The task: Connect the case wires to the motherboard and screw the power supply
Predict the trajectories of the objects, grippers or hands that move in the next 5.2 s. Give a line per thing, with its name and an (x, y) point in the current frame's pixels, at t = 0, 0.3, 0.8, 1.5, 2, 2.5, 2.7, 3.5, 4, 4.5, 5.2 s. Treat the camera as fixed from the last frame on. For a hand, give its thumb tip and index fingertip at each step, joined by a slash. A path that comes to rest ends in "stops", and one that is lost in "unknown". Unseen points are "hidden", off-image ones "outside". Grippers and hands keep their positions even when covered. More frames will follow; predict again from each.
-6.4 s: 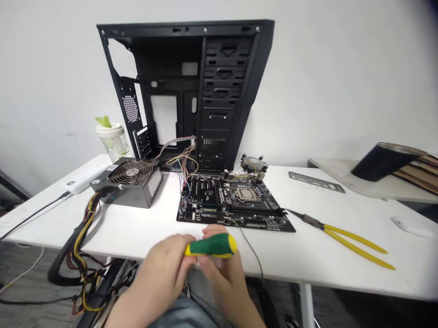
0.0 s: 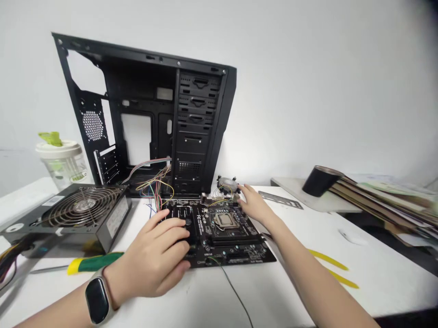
black motherboard: (209, 232) (209, 232) (209, 232) (201, 241) (199, 244) (209, 245) stops
left hand: (182, 256)/(188, 253) (199, 282)/(204, 273) outside/(261, 314) outside/(243, 295) outside/(244, 307) (218, 256)/(218, 239) (209, 233)/(211, 224) (206, 226)/(201, 221) (205, 228)/(200, 221) (204, 227)/(203, 222) (193, 234)/(210, 230)
right hand: (240, 198)/(237, 185) (235, 200)/(236, 182) (243, 199)/(244, 183) (241, 204)/(238, 194) (243, 209)/(238, 198) (241, 209)/(239, 193) (233, 201)/(231, 200) (212, 216)/(210, 213) (211, 222)/(204, 222) (212, 223)/(207, 223) (245, 230)/(262, 236)

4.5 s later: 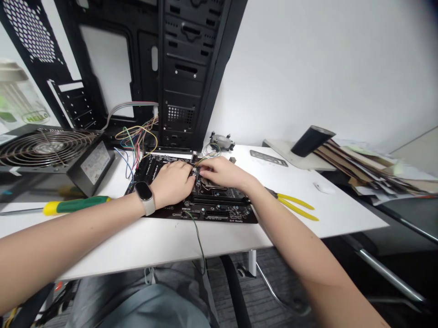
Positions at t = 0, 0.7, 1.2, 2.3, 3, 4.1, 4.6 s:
left hand: (194, 175)/(192, 172) (182, 181)/(199, 179) (188, 180)/(196, 182) (205, 216)/(205, 213) (219, 261)/(226, 245) (215, 260)/(226, 242) (214, 261)/(225, 242)
right hand: (202, 173)/(196, 173) (234, 177)/(249, 182) (232, 180)/(239, 183) (191, 184)/(193, 196) (187, 189)/(186, 197) (186, 191)/(189, 202) (192, 187)/(184, 194)

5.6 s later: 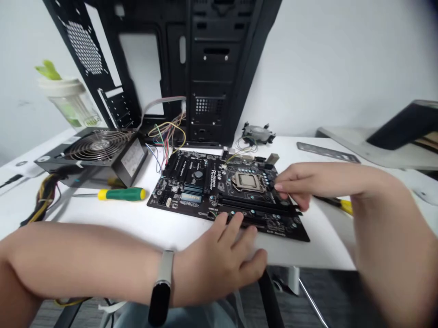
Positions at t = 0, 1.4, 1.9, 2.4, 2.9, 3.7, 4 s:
left hand: (252, 265)/(264, 249) (244, 285)/(266, 245) (247, 280)/(266, 246) (248, 272)/(266, 246) (246, 271)/(264, 245) (242, 302)/(265, 246) (241, 305)/(266, 247)
right hand: (270, 192)/(290, 202) (281, 193)/(301, 204) (273, 166)/(278, 173) (238, 175)/(233, 172) (206, 200)/(206, 194) (200, 200)/(207, 191) (199, 199)/(207, 189)

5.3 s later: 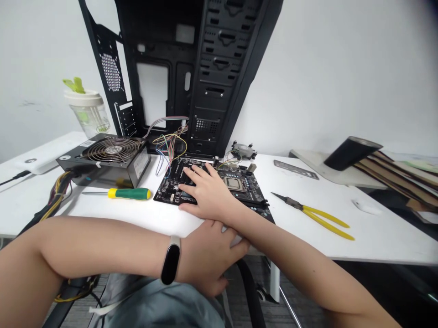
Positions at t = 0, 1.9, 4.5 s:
left hand: (229, 281)/(247, 243) (238, 269)/(240, 252) (231, 273)/(250, 242)
right hand: (180, 206)/(180, 186) (258, 303)/(257, 275) (285, 253)/(272, 241)

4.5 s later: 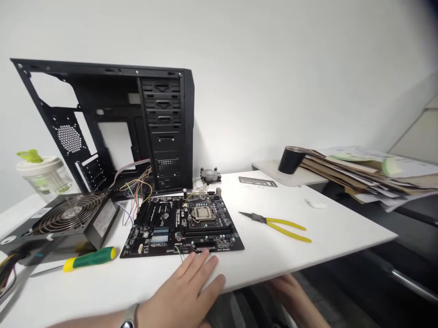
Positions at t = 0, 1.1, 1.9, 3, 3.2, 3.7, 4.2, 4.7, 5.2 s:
thin green jumper wire: (181, 253) (181, 253) (181, 253) (181, 253) (192, 264) (204, 280) (213, 266) (216, 246) (291, 223)
left hand: (210, 326)/(222, 279) (216, 326)/(227, 285) (206, 301)/(215, 260) (211, 293)/(231, 290) (206, 306)/(238, 291) (193, 256)/(185, 216) (191, 250)/(186, 218) stops
right hand: (267, 275)/(255, 264) (279, 253)/(266, 242) unknown

